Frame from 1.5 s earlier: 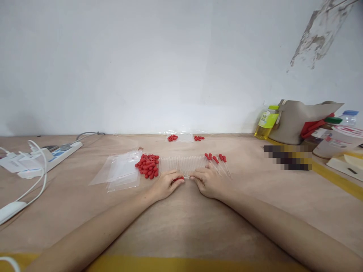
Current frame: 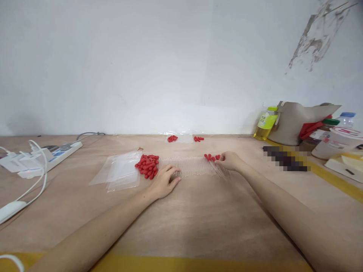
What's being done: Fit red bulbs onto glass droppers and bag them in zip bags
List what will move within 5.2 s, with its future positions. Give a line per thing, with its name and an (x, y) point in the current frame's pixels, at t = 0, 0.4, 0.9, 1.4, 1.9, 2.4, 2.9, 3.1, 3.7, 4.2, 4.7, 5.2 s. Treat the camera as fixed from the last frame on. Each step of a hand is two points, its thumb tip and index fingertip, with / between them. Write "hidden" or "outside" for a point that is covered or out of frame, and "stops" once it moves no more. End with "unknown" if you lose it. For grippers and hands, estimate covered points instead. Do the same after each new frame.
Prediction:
red rubber bulb: hidden hidden hidden hidden hidden hidden (164, 153) (177, 172) (178, 174) (181, 180) (180, 182) (197, 152)
glass dropper tube: hidden hidden hidden hidden hidden (191, 168) (191, 167) (191, 168) (187, 174) (189, 178) (188, 181) (206, 157)
left hand: (179, 178)/(182, 172) (179, 178)/(182, 174) (179, 178)/(181, 173) (164, 161)/(164, 158) (152, 155)/(151, 155) (156, 156)/(155, 157) (166, 154)/(167, 155) (178, 173)/(179, 171) (180, 176)/(182, 175) (183, 180)/(184, 182) (184, 183)/(184, 184) (176, 175)/(178, 165)
right hand: (217, 163)/(222, 164) (218, 160)/(226, 164) (218, 158)/(223, 161) (215, 163)/(220, 167) (216, 156)/(219, 162) (196, 171)/(195, 173) (197, 170)/(196, 173) (197, 171)/(194, 171) (193, 176)/(190, 177) (194, 176)/(191, 179) (190, 179)/(192, 185) (208, 158)/(207, 162)

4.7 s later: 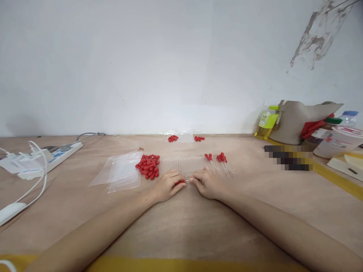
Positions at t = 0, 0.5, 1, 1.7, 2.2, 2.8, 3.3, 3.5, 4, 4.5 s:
red rubber bulb: (181, 182) (198, 152) (221, 155) (221, 154) hidden hidden hidden hidden hidden hidden
glass dropper tube: (189, 181) (207, 157) (224, 165) hidden hidden hidden hidden hidden hidden hidden
red rubber bulb: hidden hidden hidden hidden hidden (157, 149) (178, 168) (179, 170) (181, 171) (183, 176)
glass dropper tube: hidden hidden hidden hidden (210, 160) (193, 167) (192, 169) (192, 169) (191, 172) (191, 175)
left hand: (185, 184)/(186, 184) (177, 176)/(179, 165) (177, 176)/(180, 171) (169, 164)/(168, 161) (153, 153)/(152, 153) (164, 152)/(161, 153) (181, 170)/(178, 171) (180, 171)/(180, 166) (181, 172)/(185, 171) (184, 177)/(187, 179)
right hand: (192, 179)/(193, 185) (209, 158)/(208, 162) (223, 162)/(223, 160) (214, 162)/(217, 166) (210, 157)/(210, 158) (204, 171)/(195, 168) (200, 170)/(197, 172) (199, 170)/(197, 172) (197, 173)/(194, 174) (197, 174)/(192, 175)

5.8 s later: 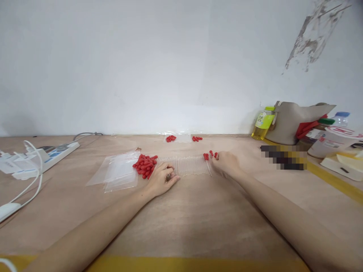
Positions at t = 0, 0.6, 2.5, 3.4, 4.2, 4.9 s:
red rubber bulb: hidden hidden (167, 157) (179, 169) (180, 176) (179, 177)
glass dropper tube: hidden hidden (204, 152) (189, 169) (188, 175) (187, 177)
left hand: (178, 177)/(172, 180) (176, 176)/(177, 176) (165, 158)/(163, 160) (177, 172)/(182, 168) (181, 177)/(183, 179) (183, 179)/(184, 179)
right hand: (215, 158)/(217, 162) (212, 161)/(214, 166) (210, 156)/(208, 158) (197, 170)/(195, 173) (194, 174)/(192, 177) (191, 177)/(193, 183)

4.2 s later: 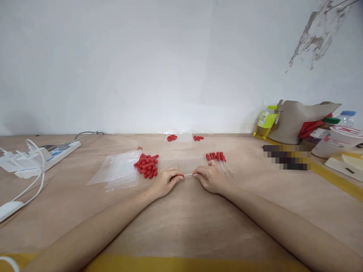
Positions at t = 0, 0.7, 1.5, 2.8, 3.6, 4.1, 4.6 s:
red rubber bulb: (181, 175) (180, 176) (217, 154) hidden hidden hidden hidden
red rubber bulb: hidden hidden hidden (145, 159) (175, 167) (179, 171) (181, 175)
glass dropper tube: hidden hidden hidden hidden (196, 161) (190, 171) (190, 173)
left hand: (183, 176)/(185, 179) (184, 178)/(185, 178) (179, 176)/(177, 178) (154, 162)/(151, 161) (178, 169)/(176, 166) (183, 174)/(180, 173) (184, 177)/(183, 177)
right hand: (196, 173)/(193, 177) (192, 177)/(194, 182) (215, 159)/(219, 162) (211, 158)/(215, 167) (203, 164)/(201, 164) (197, 171)/(196, 172) (196, 172)/(194, 174)

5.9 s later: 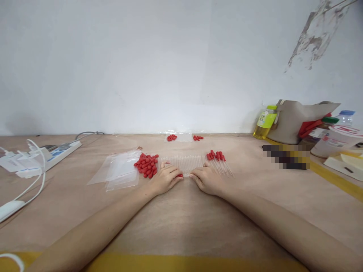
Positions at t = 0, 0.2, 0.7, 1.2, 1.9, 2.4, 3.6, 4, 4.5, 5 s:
red rubber bulb: (180, 176) (180, 168) (212, 153) hidden hidden hidden hidden hidden hidden hidden
glass dropper tube: (188, 176) (190, 173) (216, 162) hidden hidden hidden hidden hidden hidden hidden
red rubber bulb: hidden hidden hidden hidden hidden (136, 153) (180, 167) (179, 167) (181, 171) (180, 173)
glass dropper tube: hidden hidden hidden hidden hidden (205, 153) (191, 167) (189, 167) (189, 171) (189, 173)
left hand: (182, 177)/(182, 177) (179, 174)/(180, 166) (177, 174)/(174, 175) (177, 173)/(177, 174) (154, 152)/(153, 153) (144, 155)/(140, 157) (177, 169)/(182, 167) (178, 169)/(182, 169) (181, 172)/(184, 172) (183, 174)/(183, 176)
right hand: (191, 176)/(193, 180) (194, 172)/(197, 176) (212, 159)/(216, 166) (207, 162)/(210, 167) (208, 160)/(210, 168) (208, 157)/(208, 160) (201, 169)/(192, 167) (199, 169)/(192, 167) (198, 171)/(190, 170) (197, 173)/(192, 174)

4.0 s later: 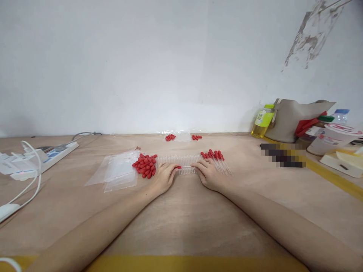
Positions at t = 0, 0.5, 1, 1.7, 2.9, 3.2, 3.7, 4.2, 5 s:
red rubber bulb: (178, 167) (180, 171) (179, 173) (180, 175) (211, 153) hidden hidden hidden hidden
glass dropper tube: (188, 167) (188, 171) (188, 172) (187, 175) (215, 161) hidden hidden hidden hidden
red rubber bulb: hidden hidden hidden hidden hidden hidden hidden (139, 154) (148, 144)
glass dropper tube: hidden hidden hidden hidden hidden hidden (202, 160) (195, 159) (192, 162)
left hand: (177, 169)/(181, 168) (180, 172)/(183, 172) (182, 174)/(182, 175) (183, 177)/(183, 177) (177, 175)/(179, 171) (177, 174)/(176, 175) (167, 160)/(167, 159) (142, 153)/(137, 156) (148, 141)/(150, 140)
right hand: (198, 169)/(191, 167) (197, 170)/(189, 169) (196, 172)/(191, 174) (192, 174)/(189, 178) (209, 159)/(215, 165) (206, 161)/(208, 164) (206, 161)/(207, 164) (201, 162)/(202, 165) (203, 167)/(195, 165)

